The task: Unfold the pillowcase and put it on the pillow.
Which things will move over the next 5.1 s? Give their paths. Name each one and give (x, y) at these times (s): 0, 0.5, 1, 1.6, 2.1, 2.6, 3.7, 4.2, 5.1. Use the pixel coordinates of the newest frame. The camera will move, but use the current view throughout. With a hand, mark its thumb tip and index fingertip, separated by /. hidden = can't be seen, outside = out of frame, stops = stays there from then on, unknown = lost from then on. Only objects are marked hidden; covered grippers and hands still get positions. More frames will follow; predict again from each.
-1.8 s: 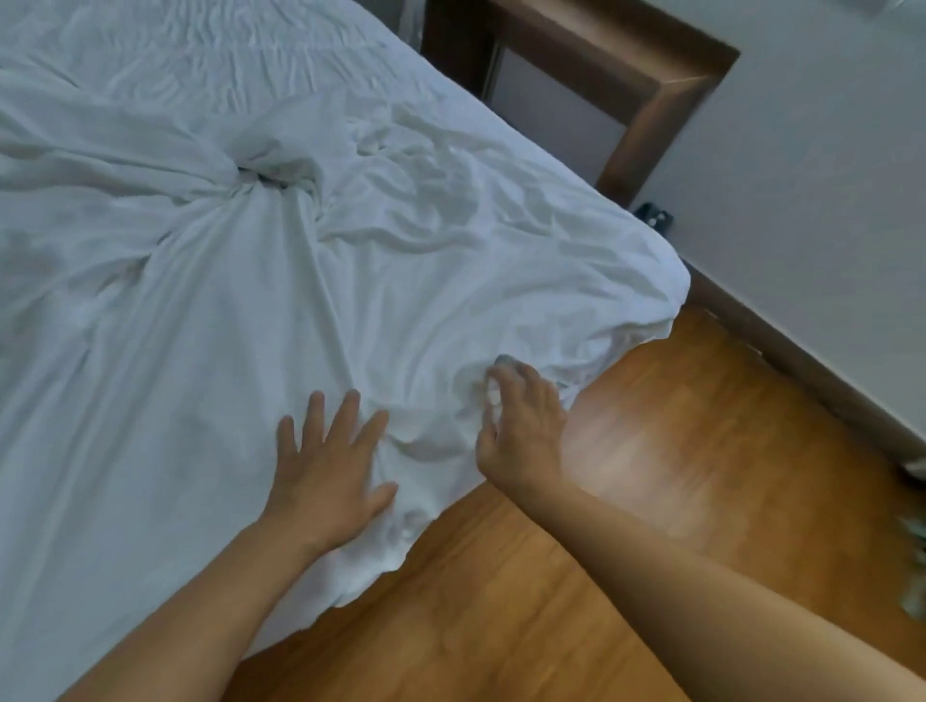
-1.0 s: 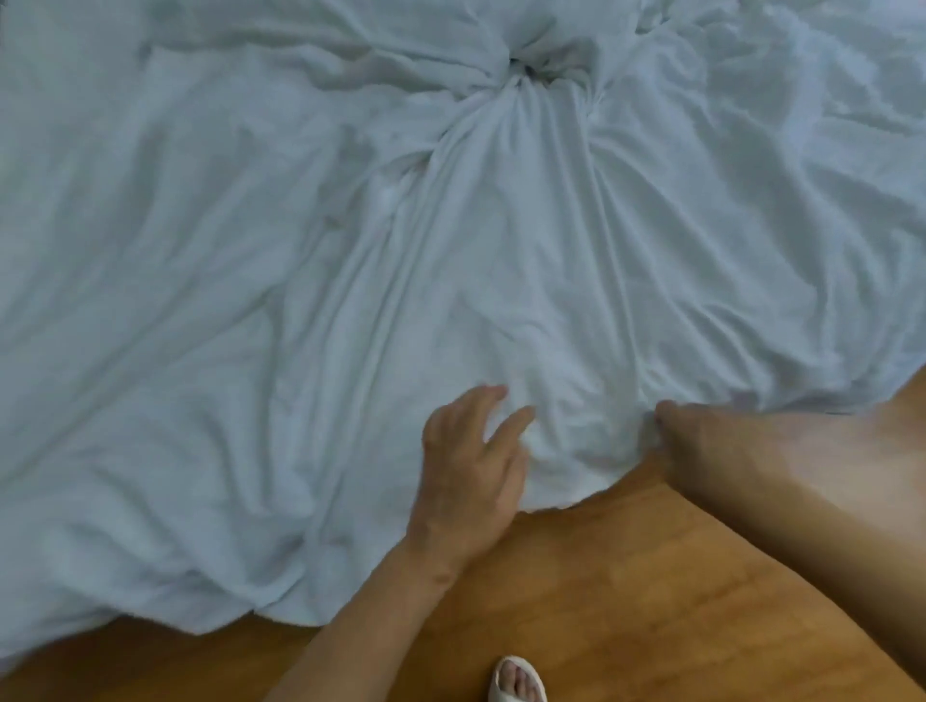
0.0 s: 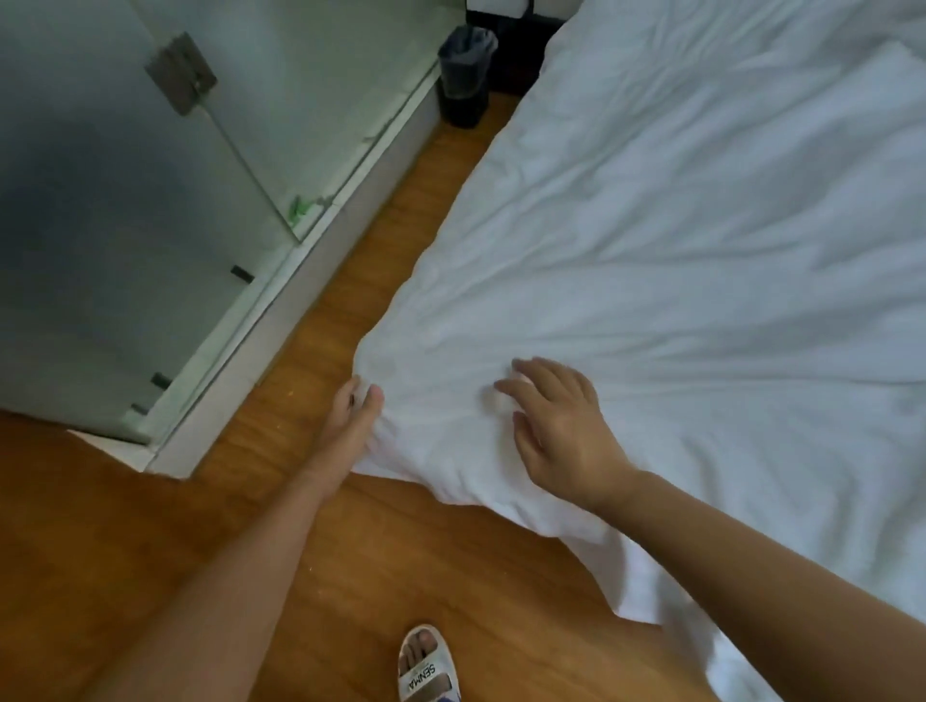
white bed sheet: (709, 318) (680, 235) (732, 171) (703, 159) (674, 71) (721, 101) outside outside outside
left hand: (391, 389)/(361, 373) (425, 414)/(393, 311) (508, 198)/(492, 204) (479, 196)/(479, 203) (431, 179)/(430, 198) (706, 33)/(678, 62) outside outside/(760, 26) outside
right hand: (519, 416)/(504, 380) (473, 304)/(532, 256) (512, 256)/(547, 255) (600, 153)/(633, 164) (569, 107)/(564, 103) (548, 122)/(534, 130) outside unknown

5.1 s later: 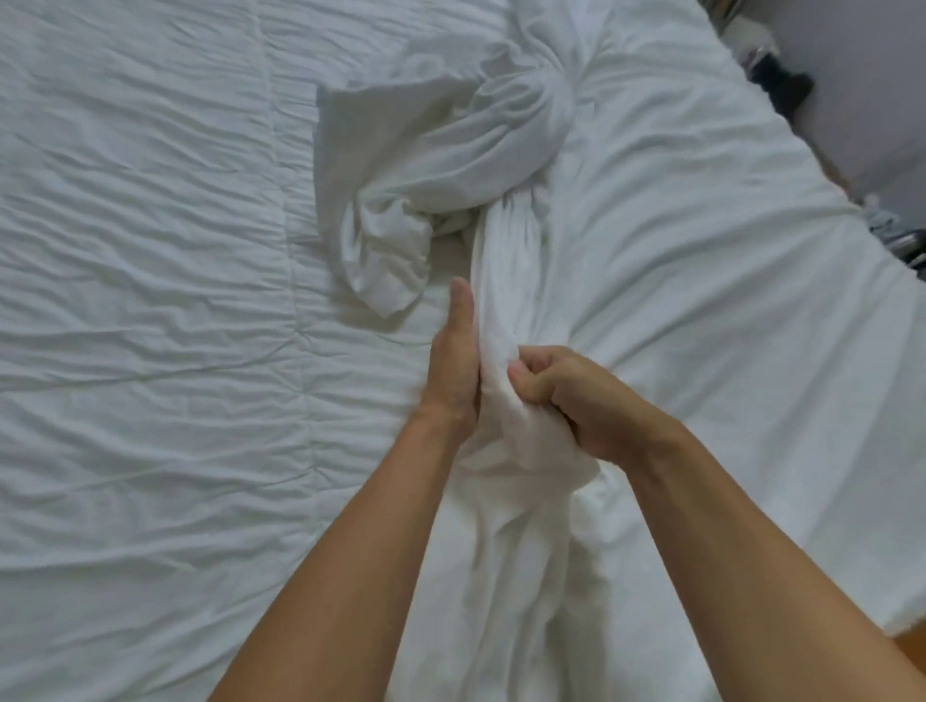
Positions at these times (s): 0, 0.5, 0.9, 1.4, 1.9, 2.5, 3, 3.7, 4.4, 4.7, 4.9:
white bed sheet: (637, 304) (656, 243) (634, 243) (651, 210) (565, 210) (532, 203) (551, 334) (554, 438) (577, 446) (462, 520) (435, 526)
left hand: (467, 285)/(510, 316) (576, 471)/(576, 484) (457, 309)/(373, 221) outside (387, 257)/(405, 231) (432, 257)/(452, 307) (551, 447)/(557, 440) outside (400, 527)/(383, 534) outside outside
right hand: (506, 378)/(491, 394) (559, 282)/(597, 290) (572, 338)/(596, 359) (569, 320)/(569, 338) (511, 289)/(540, 327) (525, 197)/(502, 211) (522, 146)/(489, 149) (525, 563)/(504, 582) (628, 593)/(608, 638) (495, 571)/(506, 567) (176, 626)/(298, 632)

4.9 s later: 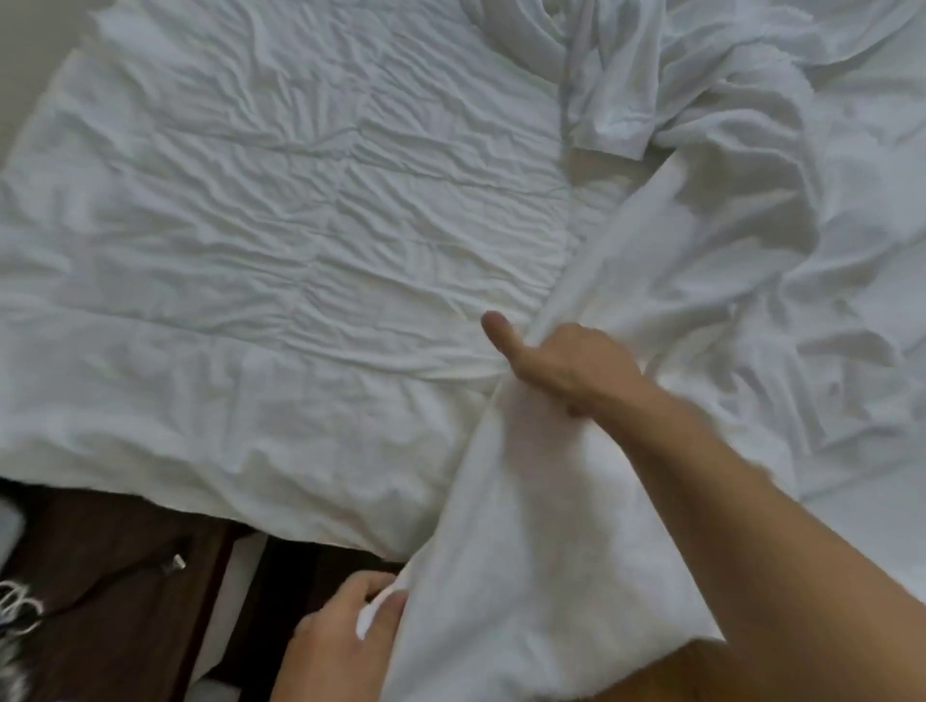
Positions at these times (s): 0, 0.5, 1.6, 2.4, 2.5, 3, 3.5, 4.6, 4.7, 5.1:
white bed sheet: (709, 318) (606, 274) (510, 177) (271, 250) (284, 261) (356, 237) (432, 237) (102, 299) (69, 304) (62, 304)
left hand: (408, 582)/(398, 581) (270, 508)/(265, 499) (340, 379)/(341, 376) outside outside (300, 301)/(272, 281) (370, 472)/(370, 384) outside outside outside
right hand: (491, 317)/(545, 376) (372, 312)/(351, 330) (372, 161)/(416, 222) (222, 185)/(231, 183) (221, 205)/(244, 208) (310, 227)/(315, 248) (363, 250)/(381, 257) (14, 310)/outside outside outside

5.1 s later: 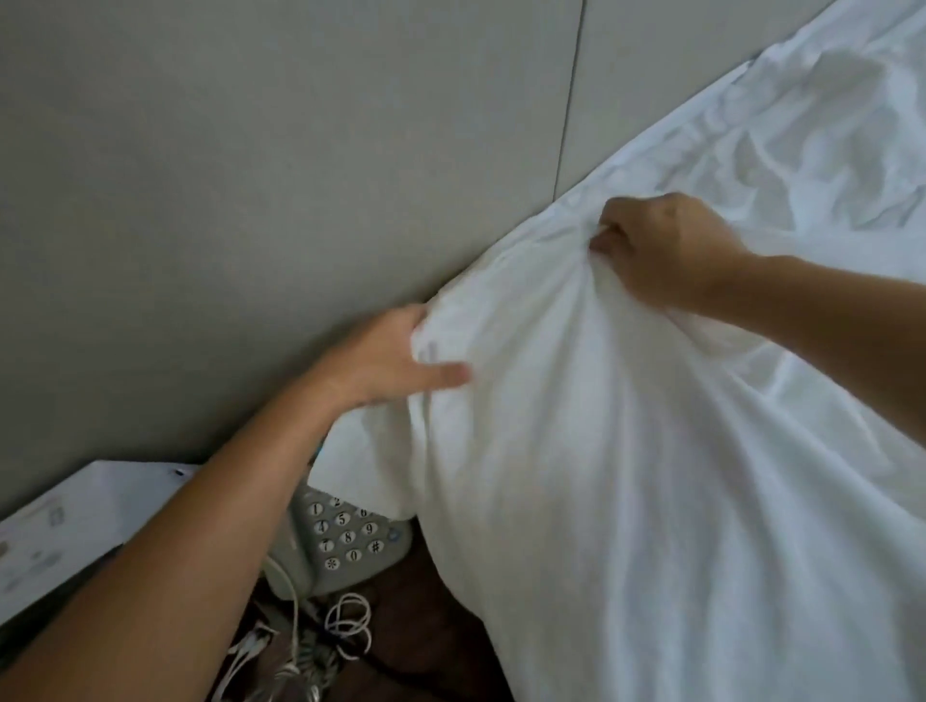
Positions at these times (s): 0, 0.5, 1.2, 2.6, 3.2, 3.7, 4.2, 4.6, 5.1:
white bed sheet: (680, 449) (666, 436) outside (842, 438) outside outside (872, 312) (837, 312) (772, 348)
left hand: (470, 367)/(440, 345) (325, 363)/(335, 361) (864, 432)/(788, 293) (745, 417)/(562, 349) (769, 418)/(580, 374) (738, 419)/(567, 341) (733, 417)/(566, 333) (727, 421)/(566, 329) (717, 420)/(564, 329)
right hand: (601, 229)/(622, 244) (533, 278)/(538, 236) outside (901, 351)/(896, 307) outside (815, 221)/(817, 182) (907, 35)/(891, 38) (674, 175)/(672, 165) (627, 186)/(624, 186)

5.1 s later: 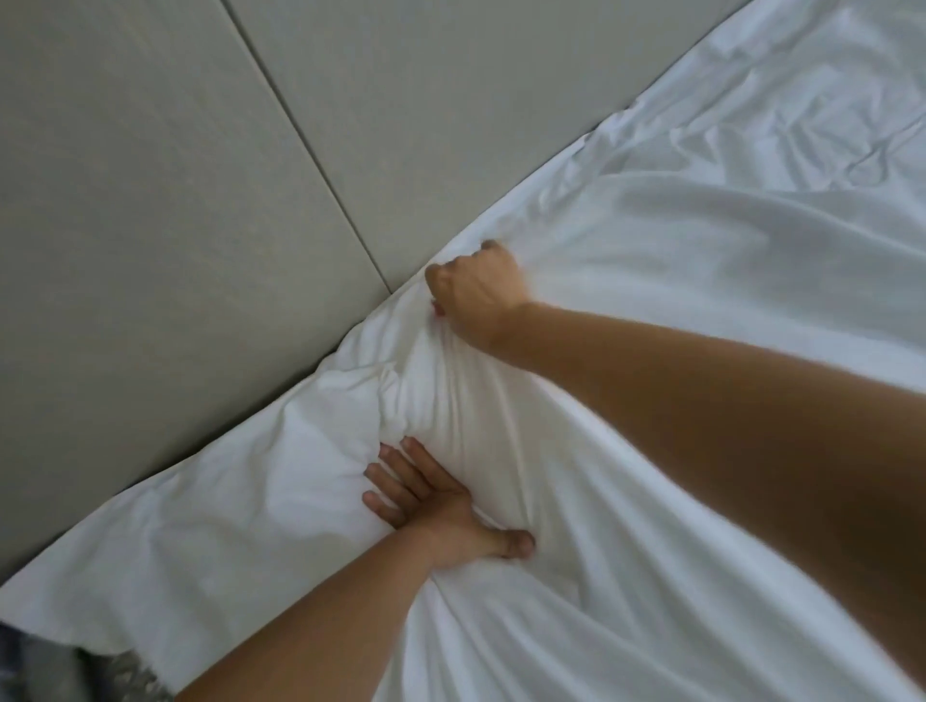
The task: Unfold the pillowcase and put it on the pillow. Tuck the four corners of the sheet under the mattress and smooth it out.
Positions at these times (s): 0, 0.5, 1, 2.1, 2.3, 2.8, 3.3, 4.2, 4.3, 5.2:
white bed sheet: (593, 463) outside stops
left hand: (543, 543)/(392, 447) (554, 559)/(400, 448) outside unknown
right hand: (447, 291)/(443, 292) (735, 661)/(793, 586) outside unknown

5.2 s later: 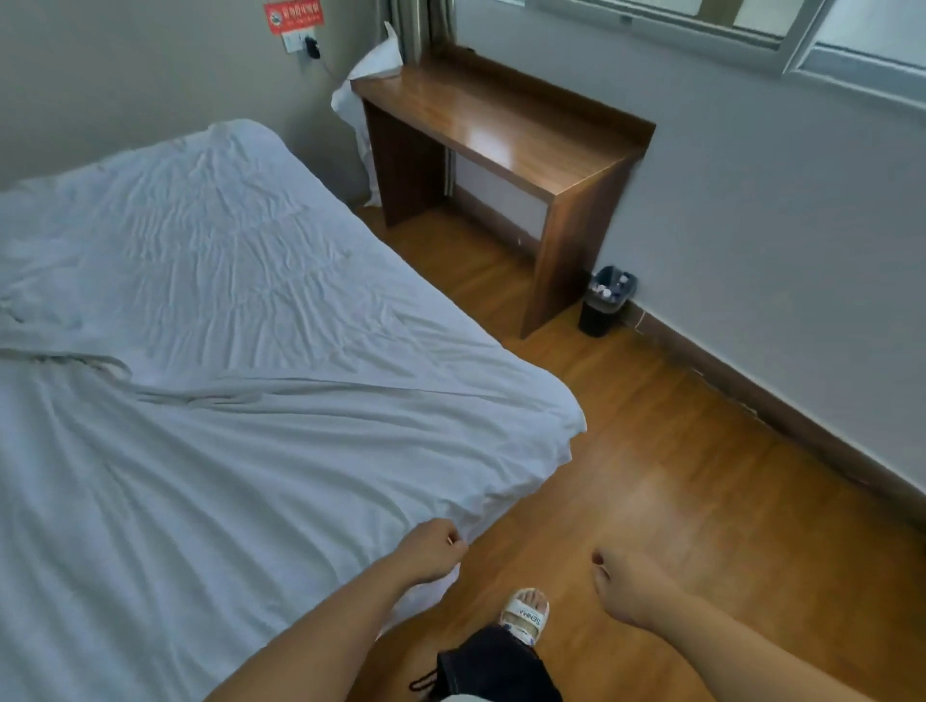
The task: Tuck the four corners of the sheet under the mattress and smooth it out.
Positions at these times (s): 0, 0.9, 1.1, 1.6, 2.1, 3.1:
white bed sheet: (203, 492) (203, 492) (203, 492) (203, 492) (177, 442) (178, 299)
left hand: (460, 544)/(455, 559) (480, 343)/(465, 348) (506, 318)/(493, 324) (395, 291)/(390, 317) (357, 278)/(354, 273) (285, 171)/(284, 167)
right hand: (597, 566)/(602, 574) (568, 257)/(572, 261) (508, 250)/(512, 255) (395, 204)/(401, 210) (319, 200)/(324, 194) (271, 167)/(277, 166)

